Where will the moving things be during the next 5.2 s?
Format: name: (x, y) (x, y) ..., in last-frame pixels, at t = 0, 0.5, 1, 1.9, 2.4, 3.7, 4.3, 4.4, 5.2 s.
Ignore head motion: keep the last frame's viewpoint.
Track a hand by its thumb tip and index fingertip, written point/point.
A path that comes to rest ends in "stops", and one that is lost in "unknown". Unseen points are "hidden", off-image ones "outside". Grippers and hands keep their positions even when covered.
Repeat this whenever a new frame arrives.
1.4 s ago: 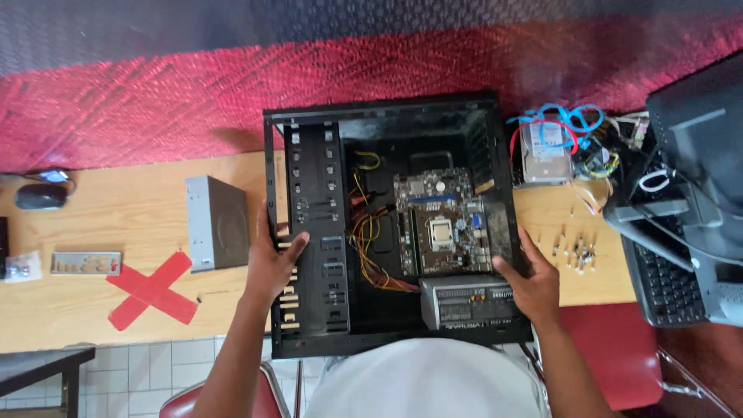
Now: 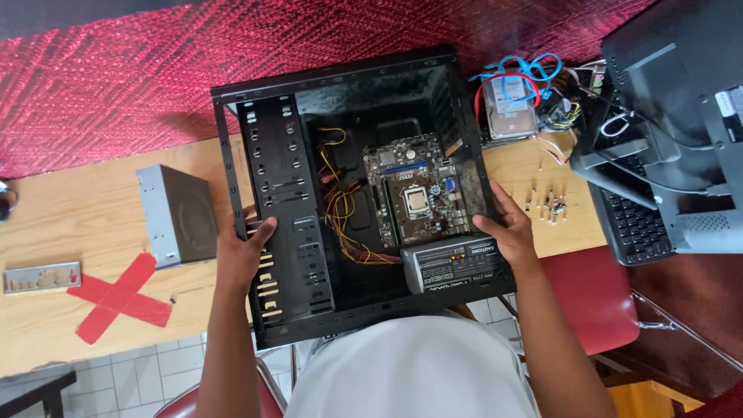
black case fan: hidden hidden hidden (476, 102) (477, 102) (586, 58) (454, 245) (408, 260) (398, 238)
left hand: (274, 219)/(253, 209) (273, 220)/(253, 211) (275, 220)/(232, 201) (351, 199)/(347, 170) (341, 220)/(354, 208) (330, 216)/(341, 212) (453, 298)/(417, 167) (398, 301)/(383, 171) (428, 264)/(372, 209)
right hand: (475, 223)/(491, 182) (476, 222)/(492, 182) (475, 222)/(492, 182) (493, 187)/(502, 166) (468, 128)/(465, 122) (592, 102)/(596, 80) (495, 283)/(494, 285) (482, 294)/(513, 245) (420, 267)/(427, 236)

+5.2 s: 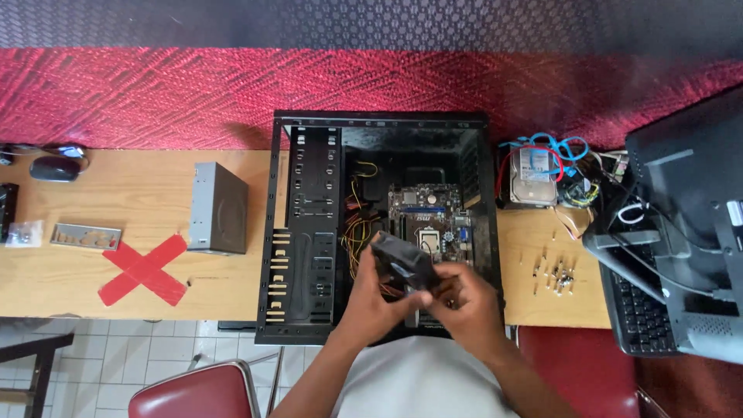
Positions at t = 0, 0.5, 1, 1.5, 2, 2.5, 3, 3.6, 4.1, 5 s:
black case fan: (404, 264) (406, 146) (419, 205) (433, 214) (371, 198) (381, 210) (389, 217) (376, 221) (408, 209) (457, 233)
left hand: (426, 294)/(388, 237) (410, 188)/(391, 110) (407, 230)/(416, 180) (443, 253)/(401, 184) (394, 230)/(335, 181) (400, 241)/(356, 192) (401, 243)/(358, 196) (410, 255)/(325, 215) (426, 245)/(359, 191) (456, 263)/(449, 212)
right hand: (419, 298)/(431, 272) (503, 288)/(518, 259) (519, 293)/(529, 281) (433, 225)/(430, 197) (374, 285)/(372, 299) (399, 276)/(398, 273) (418, 267)/(416, 262) (417, 255)/(413, 255) (419, 229)/(417, 236) (487, 294)/(501, 271)

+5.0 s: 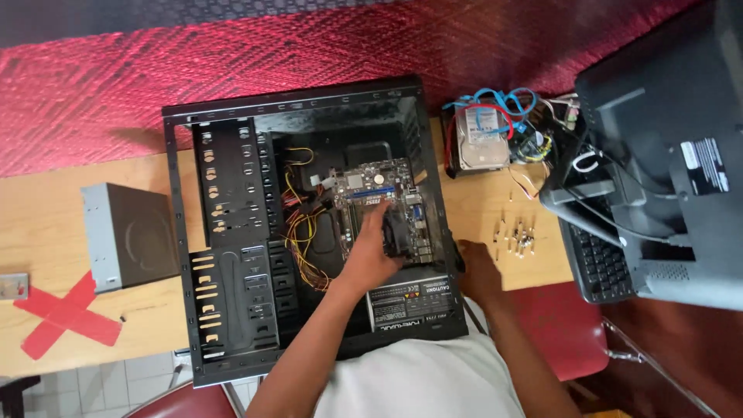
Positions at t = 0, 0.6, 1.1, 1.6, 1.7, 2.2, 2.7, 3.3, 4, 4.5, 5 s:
left hand: (404, 256)/(390, 200) (409, 255)/(388, 198) (401, 255)/(386, 195) (396, 255)/(375, 190) (393, 252)/(374, 188) (394, 257)/(388, 190) (404, 253)/(382, 191) (405, 242)/(403, 189) (411, 244)/(405, 188) (425, 253)/(418, 196) (426, 254)/(419, 193)
right hand: (448, 271)/(460, 243) (504, 225)/(505, 219) (497, 215)/(500, 206) (449, 222)/(452, 215) (442, 223)/(445, 216) (439, 223)/(439, 214) (447, 218)/(446, 212) (466, 218)/(470, 210) (460, 238)/(460, 230) (452, 235)/(453, 228) (461, 210)/(463, 201)

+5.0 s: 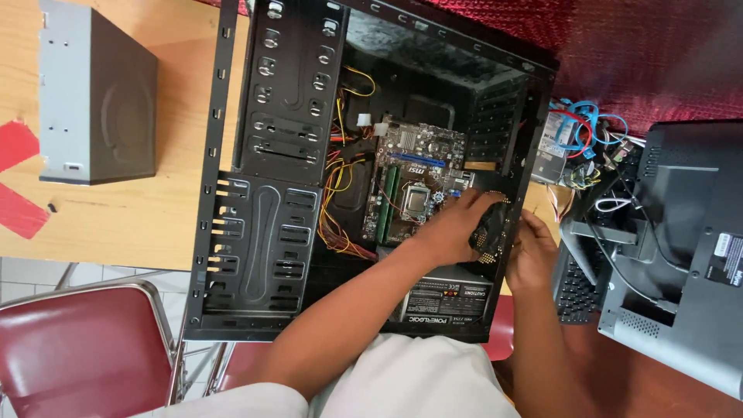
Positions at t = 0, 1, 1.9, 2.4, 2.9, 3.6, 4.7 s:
black case fan: (490, 229) (517, 257) (517, 257) (517, 257) (502, 240) (488, 223) (488, 216)
screwdriver with green-black handle: hidden hidden (548, 258) (548, 269) (533, 294) (573, 271) (557, 266)
small metal screw: hidden (531, 247) (520, 212) (513, 227) (511, 245) hidden hidden
left hand: (479, 258)/(500, 194) (529, 250)/(537, 247) (507, 218)/(516, 210) (507, 228)/(518, 223) (516, 253)/(532, 244) (459, 253)/(473, 180) (477, 263)/(501, 200)
right hand: (518, 221)/(523, 212) (541, 249)/(528, 243) (560, 293)/(573, 264) (570, 303)/(578, 273) (561, 327)/(536, 297) (568, 294)/(561, 273) (553, 279)/(549, 264)

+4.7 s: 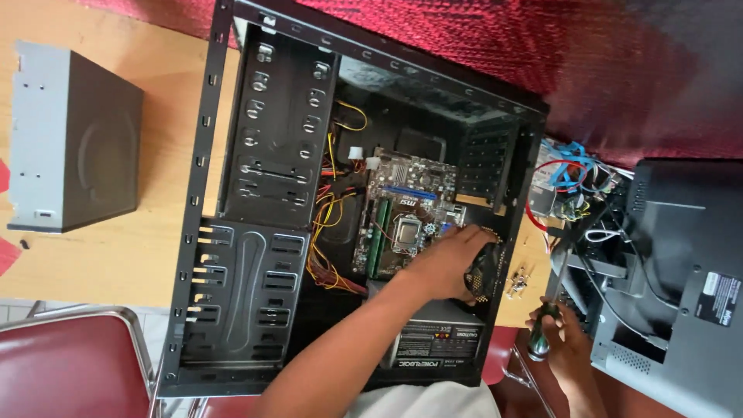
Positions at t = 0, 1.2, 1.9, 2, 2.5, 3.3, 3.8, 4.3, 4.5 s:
black case fan: (483, 267) (476, 257) (488, 262) (493, 264) (519, 269) (494, 267) (500, 268) (493, 266) (509, 272)
screwdriver with green-black handle: (550, 302) hidden (529, 313) (536, 315) (564, 277) (559, 272) (558, 269) (561, 267) (563, 263)
small metal screw: hidden hidden hidden hidden (509, 253) (528, 251) (525, 249) (519, 248) hidden
left hand: (471, 304)/(495, 241) (469, 298)/(498, 240) (469, 301)/(495, 242) (475, 298)/(497, 242) (477, 294)/(495, 236) (484, 302)/(490, 242) (488, 303)/(498, 242) (479, 300)/(473, 230) (485, 302)/(479, 232)
right hand: (546, 316)/(542, 300) (517, 341)/(509, 333) (534, 320)/(518, 314) (547, 315)/(526, 314) (572, 277)/(570, 272) (560, 268)/(564, 268) (557, 266)/(560, 266) (565, 278)/(570, 262) (570, 277)/(575, 259)

